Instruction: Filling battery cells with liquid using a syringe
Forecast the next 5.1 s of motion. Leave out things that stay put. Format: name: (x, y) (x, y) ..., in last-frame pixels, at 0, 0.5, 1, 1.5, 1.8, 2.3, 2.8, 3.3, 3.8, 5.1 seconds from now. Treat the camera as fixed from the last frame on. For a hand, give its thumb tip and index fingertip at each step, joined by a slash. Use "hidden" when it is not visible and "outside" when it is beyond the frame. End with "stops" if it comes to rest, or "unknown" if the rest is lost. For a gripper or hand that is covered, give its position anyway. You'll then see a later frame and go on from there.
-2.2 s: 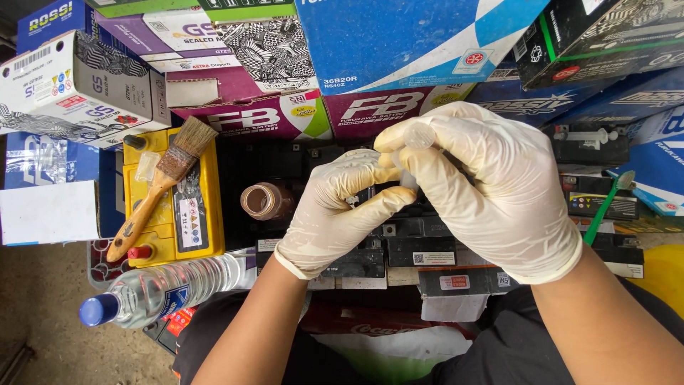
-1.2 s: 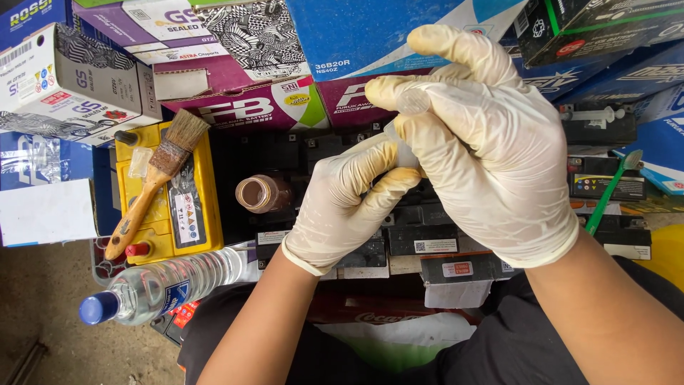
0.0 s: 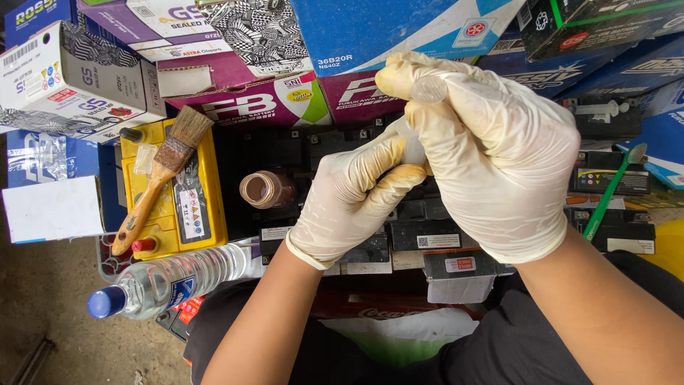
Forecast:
clear plastic syringe with needle: (414, 137) (422, 137) (415, 140) (409, 148) (413, 147) (493, 126) (418, 221) (342, 216) (324, 217) (310, 214)
left hand: (416, 174)/(424, 152) (419, 179)/(420, 149) (409, 181)/(403, 142) (374, 165)/(393, 140) (381, 171)/(398, 143) (326, 229)/(362, 218) (331, 214)/(383, 176) (293, 191)/(326, 190) (279, 193)/(312, 195) (278, 198)/(302, 196)
right hand: (420, 96)/(397, 76) (436, 82)/(408, 68) (422, 91)/(392, 86) (415, 108)/(390, 91) (423, 105)/(401, 94) (577, 76)/(514, 47) (481, 249)/(492, 201) (386, 250)/(361, 182) (353, 239)/(336, 211) (336, 226)/(322, 216)

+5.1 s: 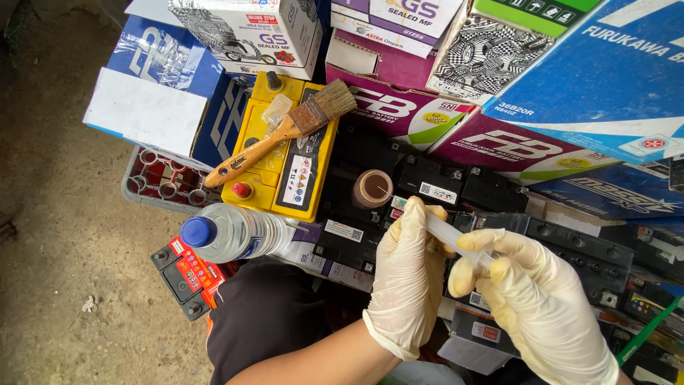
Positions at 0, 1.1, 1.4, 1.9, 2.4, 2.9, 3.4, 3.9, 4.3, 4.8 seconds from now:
clear plastic syringe with needle: (449, 235) outside outside outside (679, 247) (665, 240) (660, 246) (651, 244) (659, 247) (638, 242)
left hand: (412, 205)/(437, 214) (466, 204)/(444, 247) (465, 190)/(439, 234) (476, 203)/(475, 219) (488, 230)/(475, 220) (498, 204)/(490, 220) (524, 233)/(533, 208) stops
right hand: (500, 262)/(460, 243) outside outside outside outside/(680, 218) outside/(667, 202) (682, 237)/(660, 223) (677, 238)/(647, 225) outside/(649, 216) (661, 229)/(631, 202)

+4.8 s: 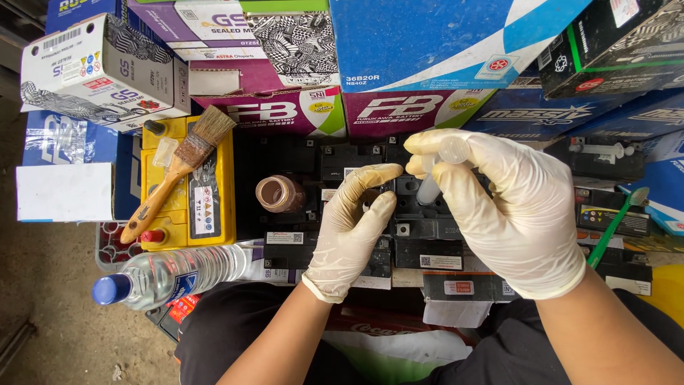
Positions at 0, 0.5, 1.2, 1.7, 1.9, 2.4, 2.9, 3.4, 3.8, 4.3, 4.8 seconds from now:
clear plastic syringe with needle: (434, 179) (435, 177) (434, 162) (434, 160) (433, 161) (435, 158) (439, 159) (446, 156) (451, 152) (465, 147) (457, 135)
left hand: (390, 196)/(397, 171) (390, 195)/(397, 171) (431, 190)/(435, 162) (436, 190)/(444, 159) (435, 189)/(441, 154) (434, 190)/(440, 166) (434, 193)/(439, 159) (438, 195)/(441, 162) (441, 196)/(451, 161) (443, 197)/(456, 159) (436, 196)/(446, 160)
right hand: (441, 162)/(422, 143) (445, 157)/(430, 147) (451, 126)/(426, 133) (449, 131)/(421, 119) (449, 129)/(418, 112) (448, 122)/(421, 114) (446, 118)/(424, 106) (465, 112)/(437, 100) (480, 105)/(452, 93) (528, 51)/(476, 45) (438, 128)/(442, 104)

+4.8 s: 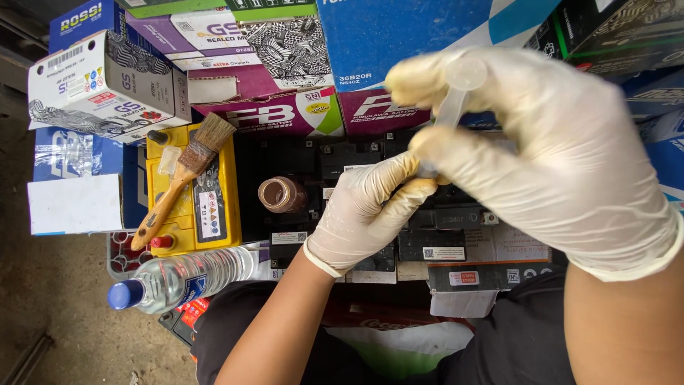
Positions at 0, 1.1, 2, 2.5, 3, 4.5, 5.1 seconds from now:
clear plastic syringe with needle: (444, 128) (499, 126) (365, 242) (334, 242) (327, 233) (528, 161) (483, 159)
left hand: (429, 189)/(438, 154) (379, 259)/(413, 242) (308, 206)/(340, 218) (301, 208)/(329, 219) (300, 206)/(319, 224) (358, 282)/(391, 290) (342, 204)/(367, 216)
right hand: (423, 124)/(425, 100) (560, 102)/(533, 64) (400, 251)/(368, 231) (324, 285)/(318, 234) (337, 263)/(320, 229) (566, 143)/(586, 110) (478, 135)/(495, 108)

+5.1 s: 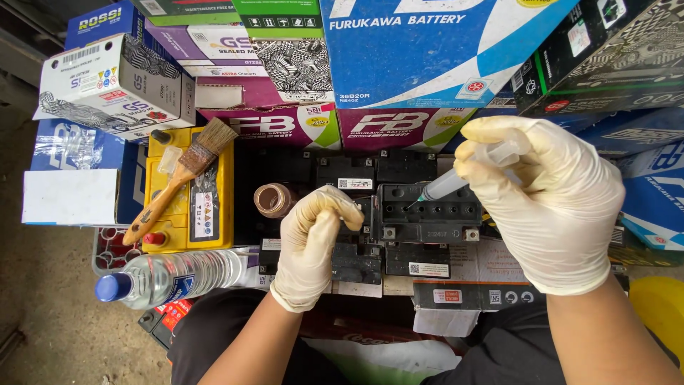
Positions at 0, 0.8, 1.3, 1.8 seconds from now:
clear plastic syringe with needle: (465, 174) (419, 159) (413, 166) (413, 162)
left hand: (333, 208)/(356, 221) (413, 194)/(416, 179) (409, 195)/(413, 185) (409, 192)/(417, 176)
right hand: (461, 152)/(477, 129) (420, 142)/(401, 136) (413, 147)/(393, 139) (413, 137)/(400, 134)

